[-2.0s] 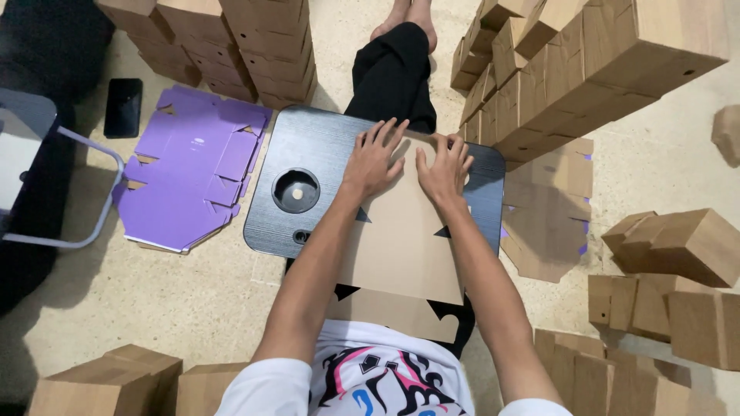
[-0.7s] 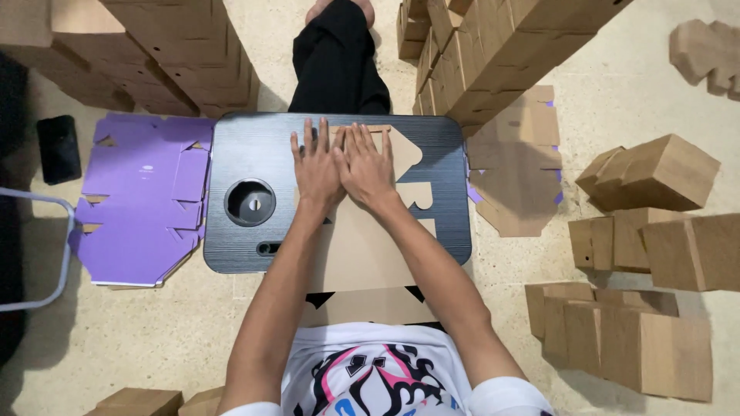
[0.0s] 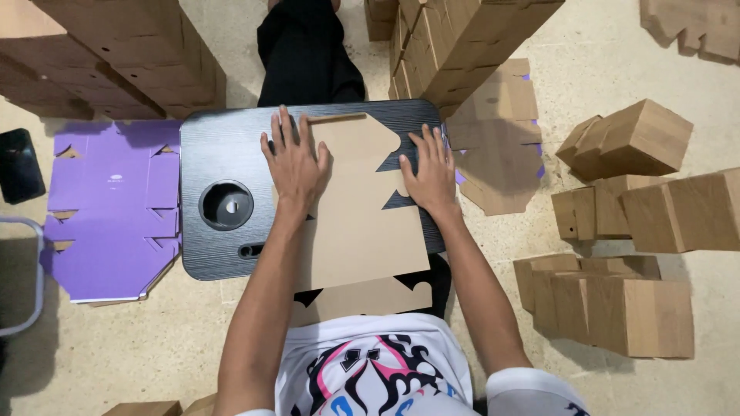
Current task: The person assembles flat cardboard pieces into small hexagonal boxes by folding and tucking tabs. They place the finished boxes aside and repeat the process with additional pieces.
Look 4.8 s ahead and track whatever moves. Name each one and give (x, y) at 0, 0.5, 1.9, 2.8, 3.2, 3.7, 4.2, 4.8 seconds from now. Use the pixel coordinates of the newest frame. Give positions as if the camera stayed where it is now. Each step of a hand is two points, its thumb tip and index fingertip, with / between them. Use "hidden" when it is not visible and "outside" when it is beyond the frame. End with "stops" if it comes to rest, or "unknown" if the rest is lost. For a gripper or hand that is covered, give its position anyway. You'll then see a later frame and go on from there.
left hand: (321, 145)/(308, 114) (350, 159)/(337, 123) (344, 152)/(346, 130) (332, 147)/(330, 128) (327, 144)/(312, 125) (308, 137)/(273, 123) (315, 142)/(316, 137) (325, 168)/(313, 142)
right hand: (400, 156)/(406, 135) (389, 165)/(395, 146) (344, 182)/(356, 159) (369, 186)/(386, 156) (355, 178)/(356, 147) (341, 178)/(347, 146) (341, 178)/(341, 148) (342, 177)/(341, 147)

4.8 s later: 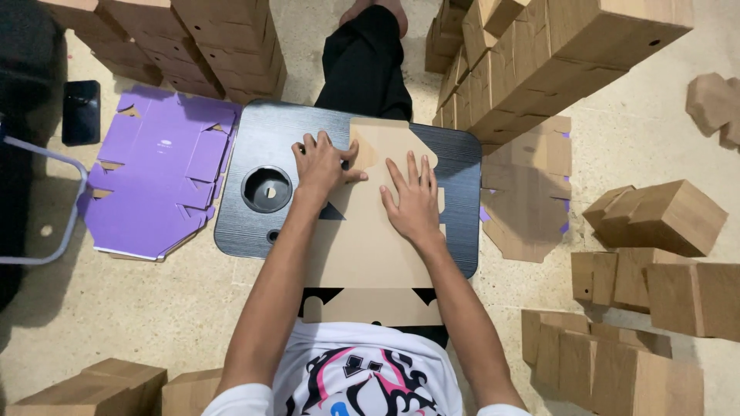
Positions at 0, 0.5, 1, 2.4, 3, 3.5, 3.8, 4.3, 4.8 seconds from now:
left hand: (365, 176)/(359, 149) (367, 208)/(368, 194) (358, 189)/(342, 168) (361, 223)/(345, 187) (356, 181)/(357, 173) (360, 192)/(359, 168) stops
right hand: (381, 187)/(385, 160) (381, 187)/(387, 160) (384, 187)/(389, 162) (434, 222)/(445, 206) (435, 221)/(444, 205) (435, 221)/(442, 205) (435, 221)/(443, 205) (433, 218)/(443, 202) (380, 224)/(389, 195)

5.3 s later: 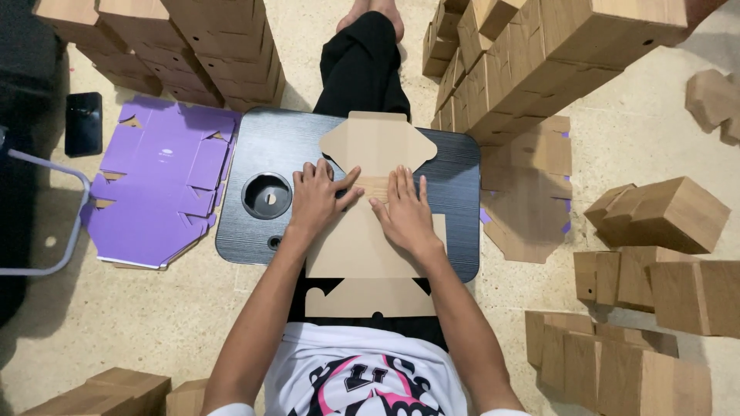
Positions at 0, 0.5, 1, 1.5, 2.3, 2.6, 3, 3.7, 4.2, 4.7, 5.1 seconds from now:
left hand: (360, 193)/(359, 174) (360, 191)/(358, 171) (344, 183)/(342, 149) (373, 221)/(370, 197) (380, 210)/(381, 186) (385, 223)/(384, 204) (386, 223)/(380, 207) (384, 211)/(380, 204) (309, 248)/(289, 270) (328, 270)/(310, 290) (359, 250)/(369, 235)
right hand: (369, 199)/(390, 176) (367, 250)/(374, 217) (386, 236)/(401, 206) (418, 255)/(436, 226) (372, 280)/(378, 246) (369, 253)/(387, 224) (382, 231)/(393, 204) (363, 283)/(395, 231) (410, 270)/(450, 237) (421, 268)/(429, 244) (416, 264)/(422, 245)

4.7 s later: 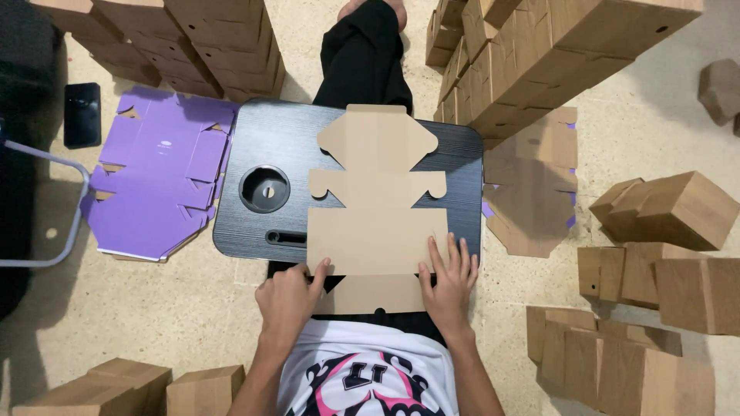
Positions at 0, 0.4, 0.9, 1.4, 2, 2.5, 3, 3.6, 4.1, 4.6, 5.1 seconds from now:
brown die-cut cardboard box blank: (378, 208) (377, 207) (377, 202) (379, 202) (379, 194) (379, 191) (379, 191) (371, 202) (369, 211) (368, 203) (381, 211)
left hand: (326, 264)/(307, 284) (357, 244)/(367, 229) (380, 305)/(391, 260) (374, 323)/(376, 268) (361, 246)/(359, 227) (374, 250)/(377, 220) (341, 245)/(337, 214) (368, 304)/(364, 262) (305, 284)/(327, 281) (277, 244)/(305, 230) (287, 225)/(307, 212)
right hand: (420, 262)/(429, 238) (415, 259)/(422, 239) (407, 258)/(423, 234) (391, 319)/(385, 265) (412, 248)/(405, 225) (373, 277)/(379, 235) (398, 257)/(408, 226) (384, 301)/(397, 307) (426, 254)/(408, 234) (386, 269)/(387, 250) (372, 265)/(365, 256)

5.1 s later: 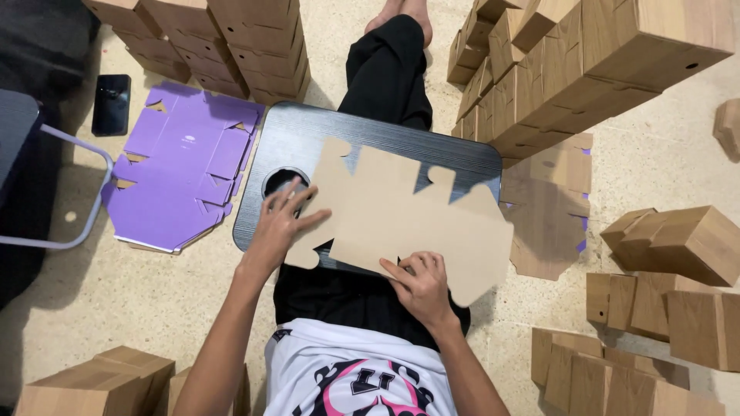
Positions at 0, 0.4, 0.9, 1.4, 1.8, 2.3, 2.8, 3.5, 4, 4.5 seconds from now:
brown die-cut cardboard box blank: (401, 220) (408, 214) (415, 211) (417, 212) (413, 210) (414, 205) stops
left hand: (308, 225)/(329, 215) (352, 243)/(358, 217) (382, 231)/(379, 226) (387, 231)/(379, 224) (389, 232)/(388, 217) (384, 239)/(383, 230) (384, 238)/(384, 230) (390, 226)/(384, 230) (339, 290)/(341, 225) (352, 243)/(351, 240)
right hand: (388, 272)/(382, 262) (388, 259)/(386, 255) (451, 274)/(427, 257) (451, 265)/(438, 258) (438, 251)/(429, 238) (409, 236)/(405, 221) (406, 238)/(395, 219) (410, 235)/(400, 228) stops

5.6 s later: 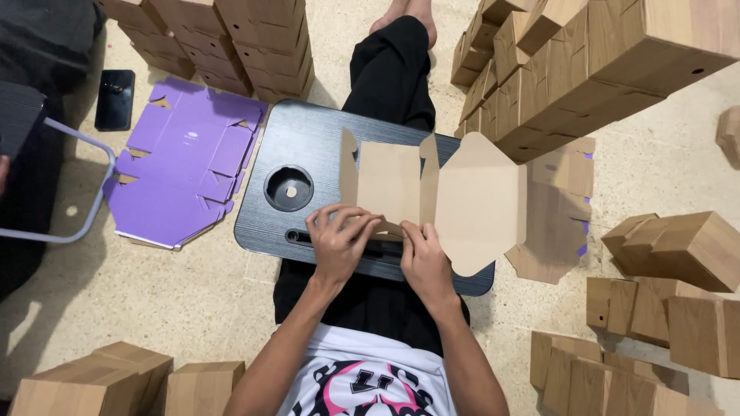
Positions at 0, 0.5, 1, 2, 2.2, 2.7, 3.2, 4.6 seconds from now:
brown die-cut cardboard box blank: (420, 201) (419, 203) (415, 203) (390, 186) (390, 186) (404, 193) stops
left hand: (377, 220)/(377, 219) (388, 233)/(388, 230) (387, 238)/(392, 228) (353, 283)/(382, 254) (387, 271)/(397, 262) (379, 289)/(397, 250) (399, 289)/(419, 243) (398, 270)/(411, 237)
right hand: (408, 233)/(400, 227) (402, 238)/(394, 229) (394, 235)/(393, 238) (381, 288)/(378, 256) (389, 292)/(392, 277) (453, 270)/(445, 269) (470, 268)/(448, 274) (473, 261)/(460, 268)

